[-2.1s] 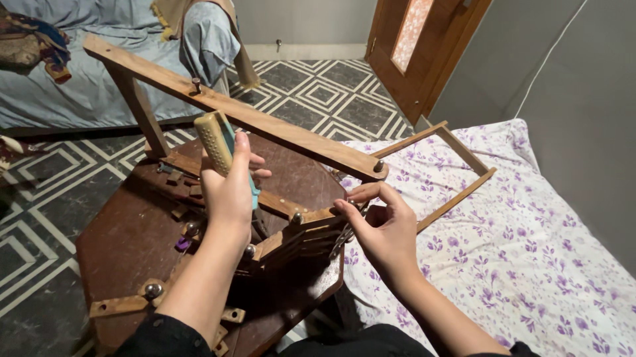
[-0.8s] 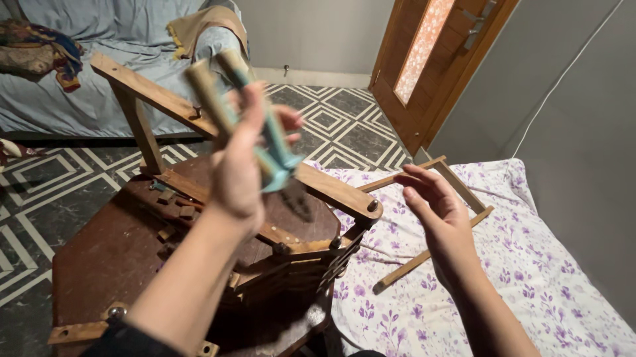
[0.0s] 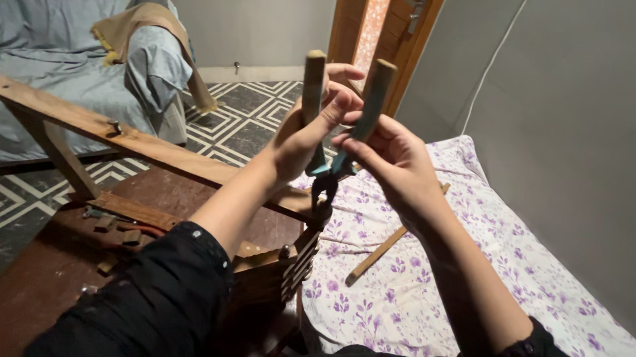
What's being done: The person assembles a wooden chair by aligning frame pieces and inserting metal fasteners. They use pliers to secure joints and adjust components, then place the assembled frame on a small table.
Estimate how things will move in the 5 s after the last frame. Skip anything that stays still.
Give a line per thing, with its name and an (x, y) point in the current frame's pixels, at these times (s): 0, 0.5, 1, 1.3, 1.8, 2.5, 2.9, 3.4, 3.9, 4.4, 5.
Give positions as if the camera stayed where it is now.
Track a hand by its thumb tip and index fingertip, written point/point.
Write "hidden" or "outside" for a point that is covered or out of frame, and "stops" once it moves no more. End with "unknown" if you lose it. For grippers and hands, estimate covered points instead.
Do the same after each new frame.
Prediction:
teal and tan handled pliers: (336, 144) (335, 146) (343, 146) (340, 144) (340, 144) (342, 134) (338, 143) (318, 137) (335, 144) (336, 162) (365, 174)
left hand: (344, 96)/(360, 86) (354, 107)/(366, 86) (352, 106)/(368, 97) (347, 103)/(349, 103) (352, 109)/(361, 108) (375, 148)/(327, 108) (340, 153)/(352, 107) (279, 103)/(340, 111) (304, 100)/(362, 129) (333, 114)/(363, 138) (340, 127)/(353, 148)
right hand: (350, 142)/(343, 118) (351, 147)/(345, 123) (360, 141)/(355, 115) (356, 143)/(356, 120) (351, 147)/(352, 122) (349, 154)/(351, 131) (356, 158)/(372, 96) (354, 145)/(353, 113) (365, 134)/(365, 93) (363, 101)/(340, 78) (413, 147)/(403, 129)

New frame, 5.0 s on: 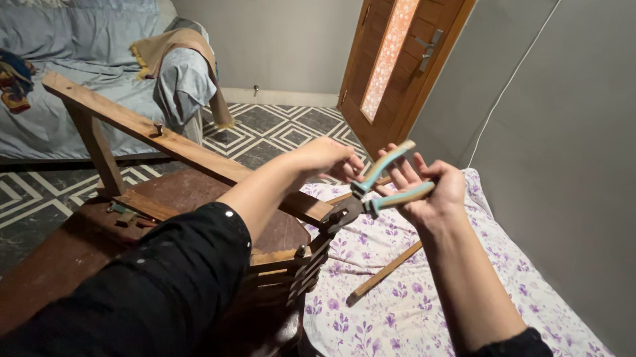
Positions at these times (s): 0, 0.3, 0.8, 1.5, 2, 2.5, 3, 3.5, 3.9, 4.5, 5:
teal and tan handled pliers: (378, 193) (384, 201) (388, 213) (387, 211) (392, 237) (357, 195) (340, 196) (397, 228) (399, 229) (339, 187) (382, 200)
left hand: (359, 149)/(368, 168) (322, 147)/(329, 155) (279, 161)/(268, 178) (281, 160)/(266, 180) (281, 159)/(262, 183) (283, 165)/(264, 184) stops
right hand: (424, 172)/(416, 156) (436, 196)/(426, 181) (446, 200)/(427, 187) (434, 188)/(421, 183) (463, 241)/(448, 229) (367, 135)/(348, 147) (320, 135)/(308, 149) (458, 231)/(439, 207) (471, 226)/(450, 205) (326, 123)/(296, 135) (413, 153)/(396, 151)

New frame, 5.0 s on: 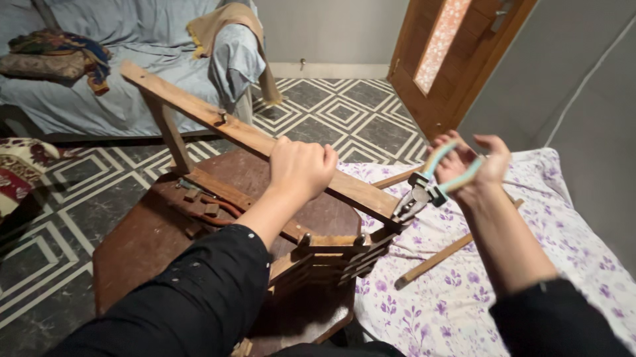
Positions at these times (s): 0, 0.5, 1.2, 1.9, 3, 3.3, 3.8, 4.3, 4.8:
teal and tan handled pliers: (435, 184) (460, 234) (414, 180) (415, 183) (438, 206) (399, 183) (406, 191) (457, 216) (460, 247)
left hand: (329, 147)/(316, 167) (334, 151)/(317, 170) (331, 155)/(315, 172) (337, 153)/(321, 174) (336, 161)/(316, 177) (339, 164)/(319, 179) (339, 163)/(321, 177) (336, 156)/(320, 175) (334, 154)/(319, 175)
right hand: (475, 134)/(454, 132) (554, 257)/(539, 238) (437, 107)/(403, 108) (422, 113)/(409, 125) (494, 162)/(451, 148) (405, 107)/(367, 113) (407, 115)/(374, 119) (517, 176)/(495, 167) (561, 272)/(547, 264)

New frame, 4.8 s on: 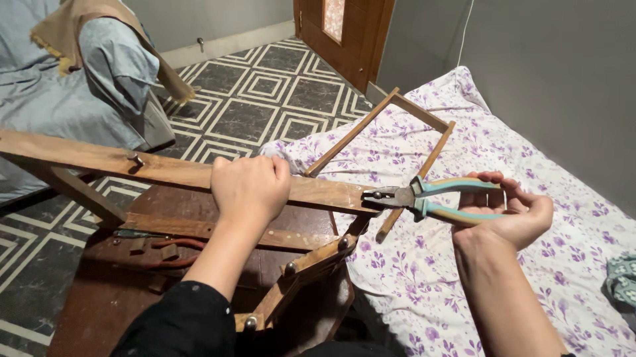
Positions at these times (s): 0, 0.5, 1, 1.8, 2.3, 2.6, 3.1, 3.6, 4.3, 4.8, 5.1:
teal and tan handled pliers: (430, 199) (434, 215) (433, 208) (384, 156) (342, 162) (354, 159) (413, 176) (434, 214) (437, 207) (398, 163) (362, 156)
right hand: (526, 192)/(512, 188) (539, 232)/(517, 218) (534, 215)/(521, 204) (402, 83)/(370, 78) (295, 101)/(259, 121) (311, 96)/(300, 112) (443, 114)/(436, 122) (488, 203)/(500, 200) (476, 222)/(492, 189) (414, 111)/(381, 98) (338, 93)/(306, 103)

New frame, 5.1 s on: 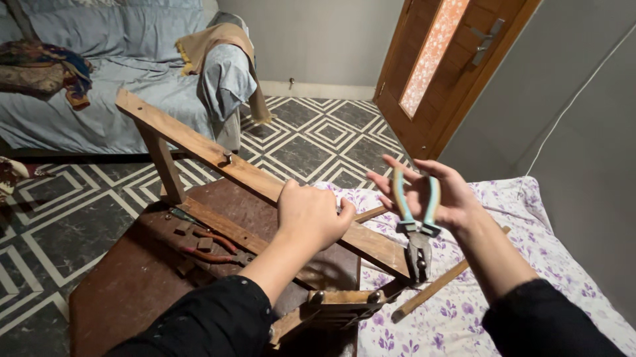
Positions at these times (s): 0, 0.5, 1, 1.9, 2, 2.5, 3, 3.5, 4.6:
teal and tan handled pliers: (417, 220) (403, 221) (460, 247) (455, 240) (446, 230) (434, 232) (466, 289) (525, 263) (333, 233)
left hand: (345, 198)/(324, 217) (346, 196)/(325, 212) (348, 195)/(326, 214) (353, 200)/(325, 216) (353, 199)/(324, 216) (351, 197)/(328, 213) (347, 195)/(324, 213) (323, 158)/(327, 164) (1, 188)/(34, 189)
right hand: (416, 159)/(383, 157) (380, 157)/(363, 167) (513, 212)/(497, 203) (506, 207)/(465, 171) (482, 191)/(437, 160) (457, 188)/(435, 171) (538, 319)/(515, 288) (606, 289)/(554, 243) (375, 236)/(344, 220)

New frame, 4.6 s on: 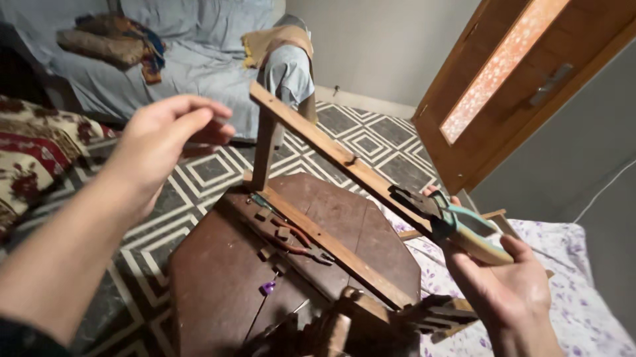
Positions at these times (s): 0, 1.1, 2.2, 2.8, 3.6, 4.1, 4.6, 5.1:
teal and tan handled pliers: (449, 221) (335, 159) (368, 160) (386, 163) (370, 143) (367, 127) (359, 100) (394, 101)
left hand: (205, 112)/(225, 118) (326, 155)/(330, 178) (363, 158)/(369, 180) (379, 167)/(381, 179) (369, 144)/(369, 167) (325, 151)/(349, 131) (308, 109)/(335, 102) (376, 77)/(411, 99)
right hand: (503, 233)/(462, 211) (364, 182)/(369, 163) (369, 191)/(377, 188) (387, 178)/(395, 178) (370, 145)/(368, 150) (365, 148)/(356, 129) (360, 123)/(331, 111) (377, 181)/(360, 165)

